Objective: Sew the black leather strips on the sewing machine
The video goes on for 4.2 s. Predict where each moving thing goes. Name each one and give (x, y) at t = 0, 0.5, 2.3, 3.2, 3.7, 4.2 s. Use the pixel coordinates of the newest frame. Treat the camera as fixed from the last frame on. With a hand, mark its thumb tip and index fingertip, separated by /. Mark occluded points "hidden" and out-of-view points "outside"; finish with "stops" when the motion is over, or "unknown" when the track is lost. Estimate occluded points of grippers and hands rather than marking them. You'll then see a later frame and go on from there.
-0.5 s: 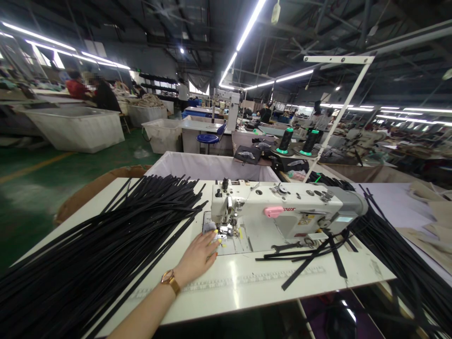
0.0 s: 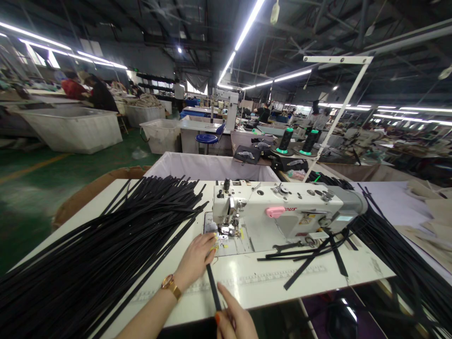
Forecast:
black leather strip: (214, 288) (224, 276) (221, 264) (224, 252) (221, 238) (215, 227)
small thread snips: hidden (229, 253) (230, 249) (223, 262) (218, 271) (213, 238)
right hand: (215, 315)/(213, 289) (222, 254)/(217, 250) (222, 250)/(219, 242) (233, 275)/(230, 269) (214, 248)/(210, 251) (213, 225)/(208, 230)

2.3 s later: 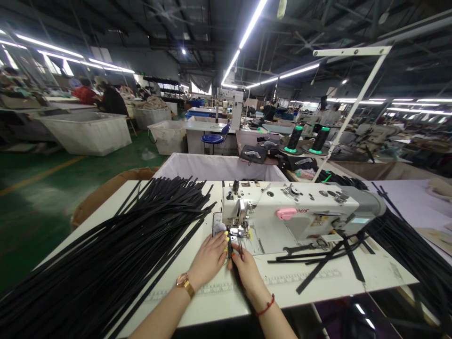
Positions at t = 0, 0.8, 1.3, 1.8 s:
black leather strip: (232, 266) (234, 255) (231, 240) (225, 229)
small thread snips: (240, 251) (234, 264) (229, 274) (223, 240)
right hand: (233, 252)/(229, 243) (244, 278)/(241, 271) (225, 250)/(220, 253) (222, 227)/(218, 231)

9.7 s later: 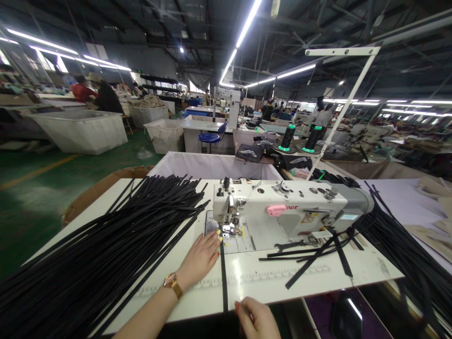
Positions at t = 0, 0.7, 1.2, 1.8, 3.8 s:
black leather strip: (224, 277) (222, 250) hidden hidden (223, 228)
left hand: (217, 252)/(224, 240) (217, 252)/(223, 240) (217, 252)/(222, 239) (217, 251)/(223, 238) (214, 226)/(214, 228)

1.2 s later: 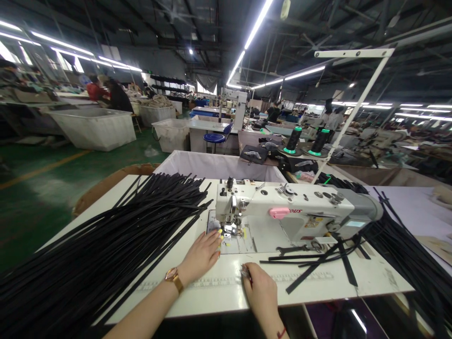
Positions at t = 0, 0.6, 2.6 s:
left hand: (218, 251)/(224, 239) (218, 250)/(224, 238) (216, 226)/(216, 228)

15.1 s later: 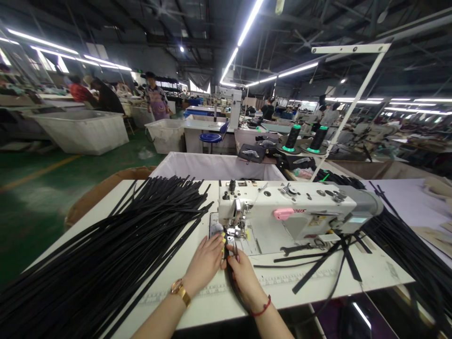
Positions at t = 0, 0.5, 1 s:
black leather strip: (230, 273) (229, 260) (229, 246)
right hand: (230, 257)/(224, 247) (236, 284)/(232, 268) (232, 266)/(226, 262)

